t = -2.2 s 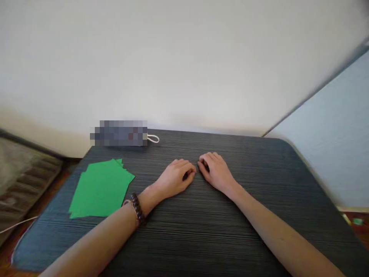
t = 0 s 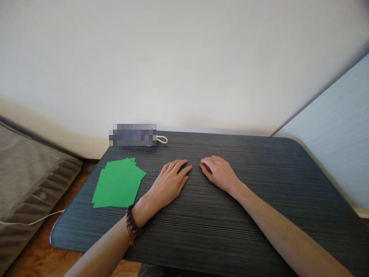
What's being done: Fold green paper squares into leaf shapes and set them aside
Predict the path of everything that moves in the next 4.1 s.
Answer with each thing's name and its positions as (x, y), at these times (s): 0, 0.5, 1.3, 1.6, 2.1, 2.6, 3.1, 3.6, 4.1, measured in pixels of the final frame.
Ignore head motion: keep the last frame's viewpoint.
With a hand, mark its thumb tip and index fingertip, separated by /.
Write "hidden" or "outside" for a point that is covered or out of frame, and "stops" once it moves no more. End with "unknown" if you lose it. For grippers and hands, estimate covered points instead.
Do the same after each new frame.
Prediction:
green paper square: (121, 183) (121, 183) (115, 178) (118, 176) (118, 176) (131, 170) (152, 168) (177, 160) (192, 157)
left hand: (187, 177)/(194, 167) (150, 174)/(146, 160) (138, 176)/(135, 178) (142, 175)/(137, 175) (139, 176)/(138, 175) (141, 171)/(147, 163) (169, 174)/(173, 169) (179, 168)/(189, 164) (190, 165)/(196, 165)
right hand: (203, 166)/(203, 167) (194, 170)/(194, 172) (195, 171)/(195, 173) (195, 171)/(195, 173) (195, 171)/(195, 173) (195, 172)/(195, 173) (194, 171)/(194, 172) (206, 163)/(203, 154) (207, 163)/(202, 160)

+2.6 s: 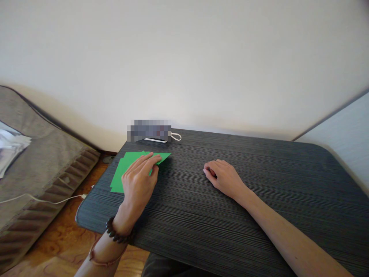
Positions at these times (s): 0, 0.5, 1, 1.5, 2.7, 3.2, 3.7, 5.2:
green paper square: (151, 162) (169, 163) (194, 157) (208, 155) (210, 163) (214, 158) (214, 158) (211, 163)
left hand: (156, 165)/(162, 158) (181, 171)/(185, 167) (191, 166)/(202, 163) (202, 165)/(208, 164) (206, 170)/(208, 165) (209, 169)/(205, 169) (204, 169)/(205, 162) (204, 161)/(204, 158)
right hand: (207, 171)/(207, 173) (207, 171)/(206, 172) (219, 163)/(216, 154) (220, 164)/(215, 161) (218, 165)/(216, 159) (221, 163)/(218, 160) (222, 162)/(217, 157) (218, 166)/(216, 161)

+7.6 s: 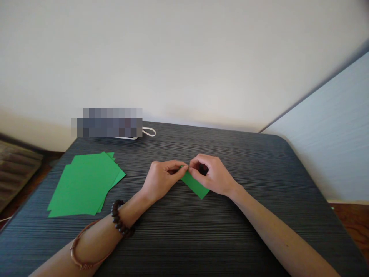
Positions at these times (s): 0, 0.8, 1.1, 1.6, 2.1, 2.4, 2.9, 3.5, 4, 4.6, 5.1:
green paper square: (194, 182) (186, 170) (191, 176) (193, 185) (194, 184) (193, 186) (189, 175) (186, 168) (191, 168) (190, 166) (186, 169)
left hand: (187, 169)/(189, 168) (180, 160)/(180, 160) (186, 166)/(186, 166) (186, 174)/(189, 173) (180, 173)/(185, 174) (187, 175)/(187, 176) (182, 165)/(182, 169) (177, 160)/(177, 165) (182, 167)/(187, 158) (184, 172)/(189, 166) (180, 173)/(190, 163)
right hand: (192, 170)/(192, 172) (205, 169)/(205, 172) (199, 172)/(197, 172) (194, 177)/(192, 178) (198, 177)/(196, 180) (196, 178)/(195, 180) (208, 172)/(208, 174) (212, 165)/(209, 168) (199, 167)/(199, 167) (197, 165)/(197, 159) (199, 169)/(191, 161)

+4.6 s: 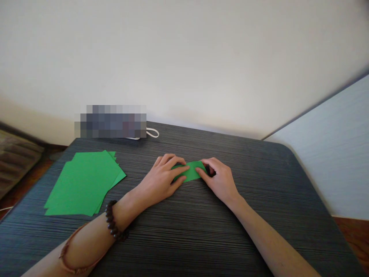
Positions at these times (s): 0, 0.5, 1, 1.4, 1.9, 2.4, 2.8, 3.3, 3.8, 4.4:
left hand: (185, 177)/(191, 170) (181, 177)/(192, 168) (180, 177)/(191, 169) (181, 177)/(190, 166) (181, 177)/(192, 168) (181, 177)/(191, 168) (185, 174)/(191, 168) (186, 173)/(191, 167) (191, 172)/(189, 167) (193, 174)/(197, 171)
right hand: (199, 170)/(199, 164) (201, 174)/(193, 166) (205, 178)/(192, 169) (204, 178)/(192, 169) (204, 177)/(192, 171) (203, 178)/(191, 171) (204, 179)/(192, 171) (205, 180)/(195, 173) (202, 179)/(193, 169) (207, 181)/(198, 174)

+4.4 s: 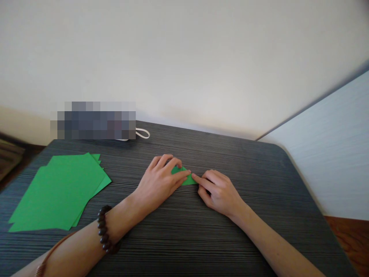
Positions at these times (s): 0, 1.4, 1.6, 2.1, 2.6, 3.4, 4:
green paper square: (184, 177) (184, 180) (184, 180) (184, 180) (188, 186) (188, 178) (190, 173)
left hand: (186, 177)/(191, 174) (180, 177)/(186, 170) (180, 176)/(185, 170) (179, 176)/(184, 170) (178, 184)/(191, 177) (179, 184)/(189, 172) (186, 188)/(188, 172)
right hand: (201, 184)/(192, 177) (199, 184)/(191, 176) (203, 183)/(196, 179) (201, 183)/(194, 178) (203, 178)/(198, 168) (192, 199)/(192, 177) (197, 194)/(192, 178)

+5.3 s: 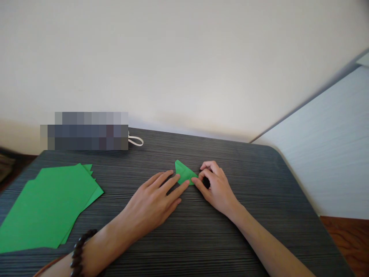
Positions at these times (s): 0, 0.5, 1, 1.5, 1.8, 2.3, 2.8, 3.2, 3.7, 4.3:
right hand: (195, 180)/(200, 183) (195, 180)/(200, 182) (195, 179)/(200, 182) (198, 181)/(201, 183) (197, 180)/(201, 182) (197, 179)/(200, 181) (200, 182)/(198, 175) (200, 182)/(198, 173) (206, 180)/(200, 174) (199, 182)/(198, 174)

